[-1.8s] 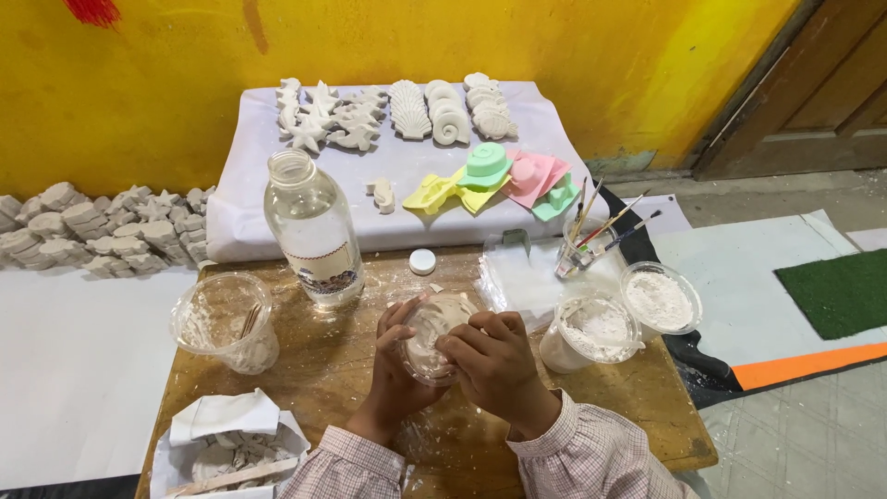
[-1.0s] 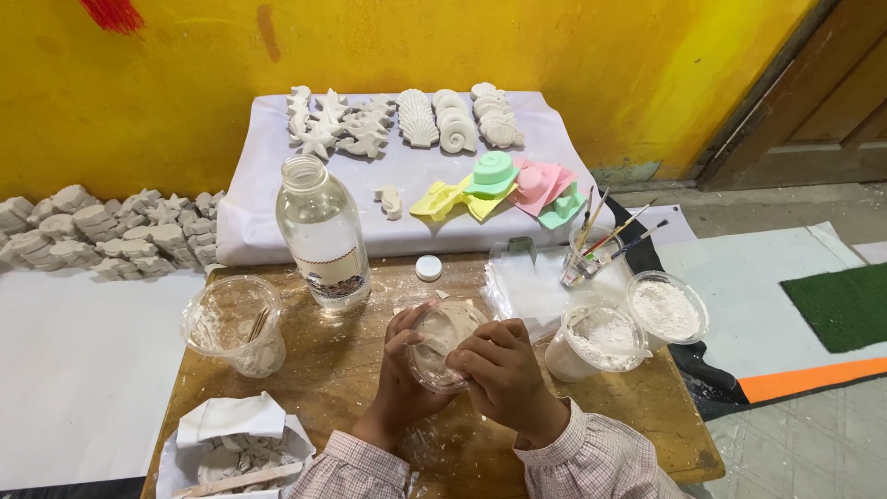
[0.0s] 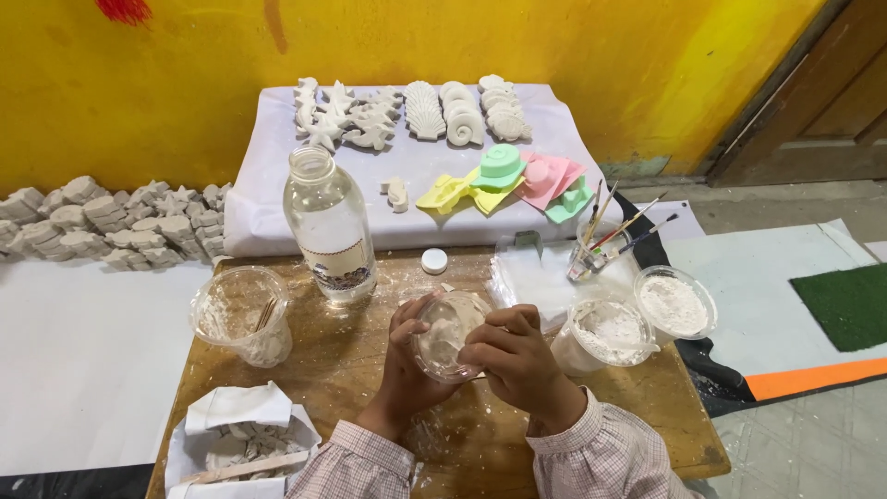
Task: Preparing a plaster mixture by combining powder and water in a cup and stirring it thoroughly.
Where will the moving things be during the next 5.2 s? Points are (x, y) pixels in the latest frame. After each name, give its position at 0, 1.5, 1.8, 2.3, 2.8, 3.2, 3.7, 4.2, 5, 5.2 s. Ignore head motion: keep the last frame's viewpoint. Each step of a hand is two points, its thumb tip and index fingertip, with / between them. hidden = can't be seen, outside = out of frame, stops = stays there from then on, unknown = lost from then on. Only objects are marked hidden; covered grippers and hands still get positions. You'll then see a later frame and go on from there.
wooden stirring stick: (460, 362) (456, 335) (462, 344) (473, 360) (464, 358) (463, 351) (462, 341) hidden hidden hidden
right hand: (468, 346)/(467, 362) (466, 332)/(462, 336) (470, 338)/(460, 344) (484, 346)/(475, 352) (471, 342)/(468, 348) (469, 333)/(463, 341) (470, 336)/(469, 342) (465, 333)/(459, 342) (452, 336)/(464, 341) (458, 335)/(472, 344)

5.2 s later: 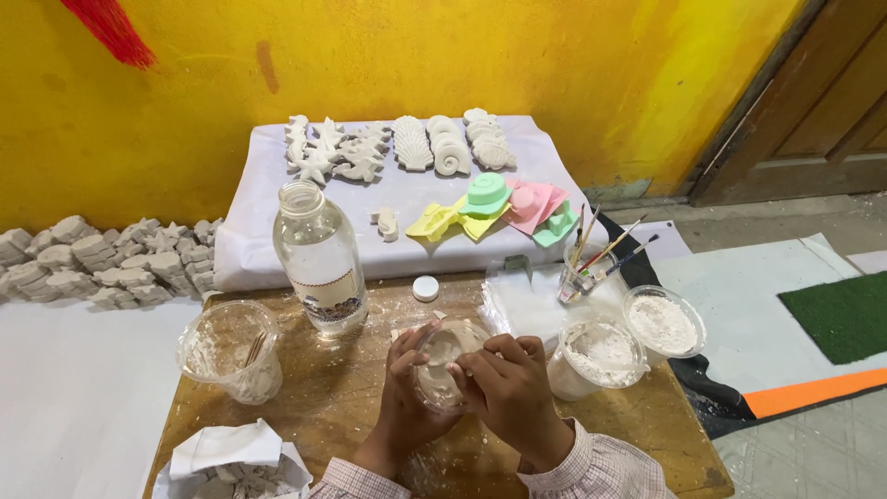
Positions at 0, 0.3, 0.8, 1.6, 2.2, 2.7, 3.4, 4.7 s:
right hand: (451, 367)/(465, 375) (444, 370)/(455, 369) (456, 369)/(456, 375) (461, 374)/(457, 378) (454, 375)/(450, 375) (475, 374)/(464, 385) (467, 377)/(458, 385) (471, 364)/(456, 380)

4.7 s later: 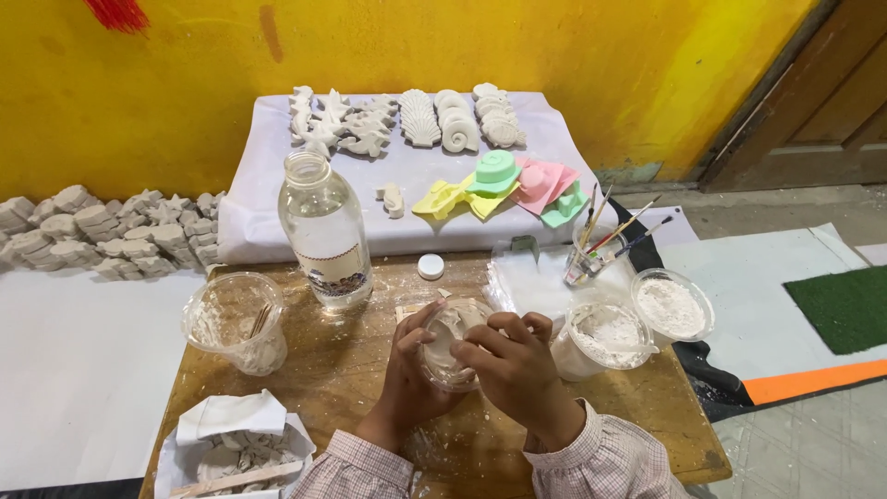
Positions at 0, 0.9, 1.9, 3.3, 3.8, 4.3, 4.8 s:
wooden stirring stick: hidden hidden (470, 345) hidden (457, 365) (459, 357) (465, 350)
right hand: (476, 339)/(460, 355) (458, 358)/(456, 380) (480, 348)/(475, 350) (473, 353)/(463, 364) (462, 356)/(457, 359) (479, 343)/(464, 356) (484, 342)/(468, 349)

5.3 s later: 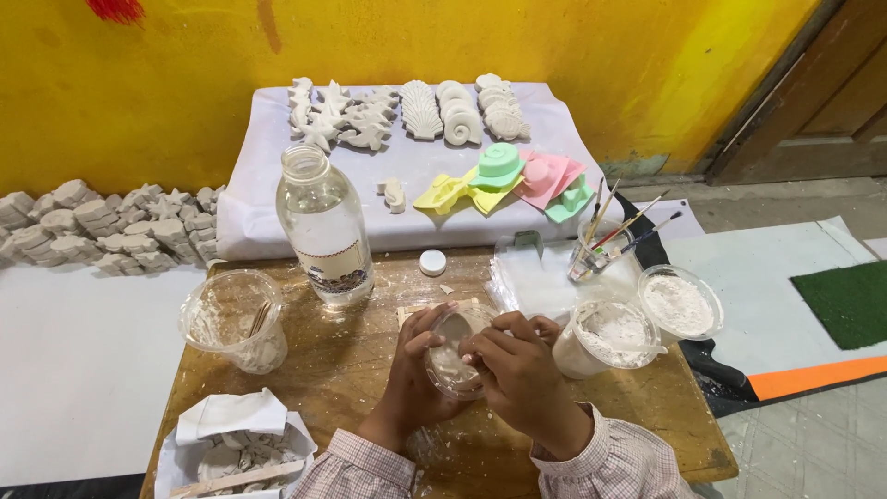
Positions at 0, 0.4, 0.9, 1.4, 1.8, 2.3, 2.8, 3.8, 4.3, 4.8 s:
right hand: (477, 350)/(466, 356) (476, 351)/(466, 354) (485, 342)/(467, 345) (475, 353)/(464, 356) (476, 355)/(458, 354) (478, 353)/(465, 356) (482, 344)/(467, 350) (489, 354)/(476, 366) (468, 362)/(454, 370) (476, 343)/(460, 366)

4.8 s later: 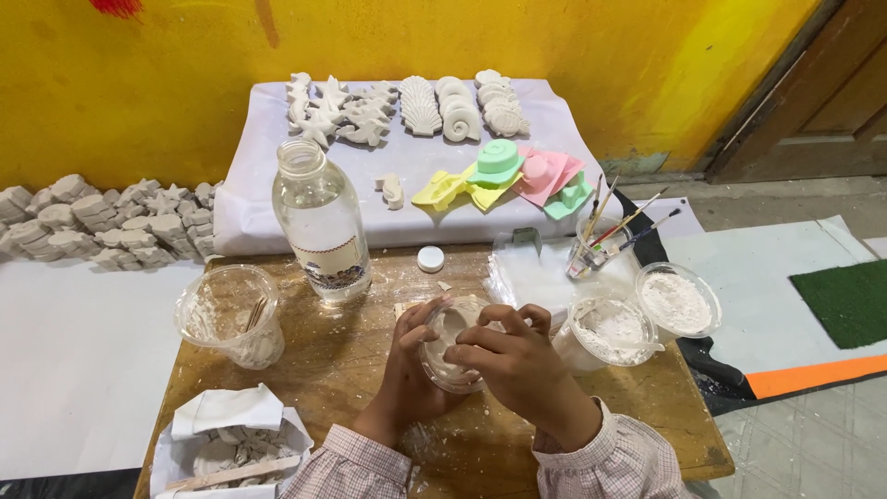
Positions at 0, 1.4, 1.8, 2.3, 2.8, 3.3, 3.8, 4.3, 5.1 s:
wooden stirring stick: hidden (478, 365) (465, 342) (458, 348) (456, 350) (460, 347) (461, 347) (465, 354) (469, 350)
right hand: (473, 340)/(457, 362) (483, 350)/(468, 357) (469, 337)/(469, 338) (458, 344)/(465, 343) (453, 346)/(462, 345) (459, 346)/(463, 340) (464, 344)/(463, 338) (473, 346)/(464, 353) (480, 350)/(472, 344)

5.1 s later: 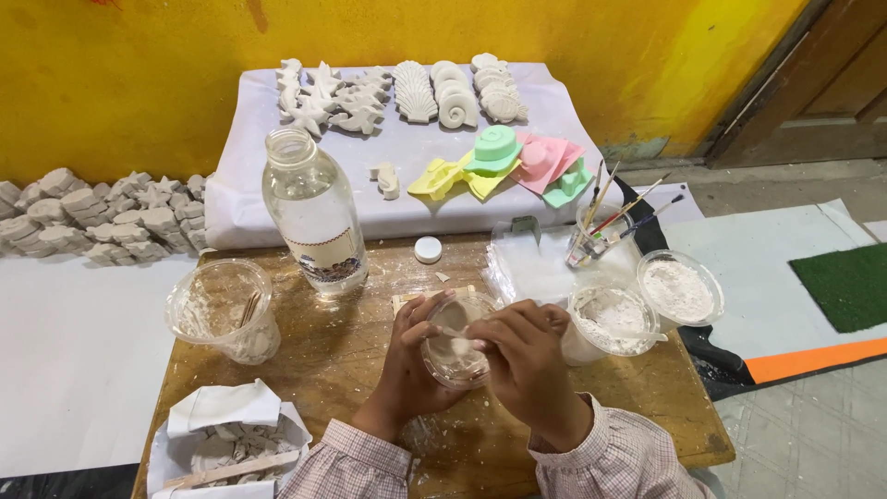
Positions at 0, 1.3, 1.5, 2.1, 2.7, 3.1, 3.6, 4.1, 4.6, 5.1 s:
right hand: (478, 343)/(470, 337) (469, 338)/(467, 341) (471, 338)/(467, 339) (470, 333)/(463, 334) (467, 339)/(458, 356) (467, 347)/(461, 352) (467, 346)/(458, 342) (464, 339)/(459, 343) (468, 333)/(465, 335) (458, 339)/(467, 341)

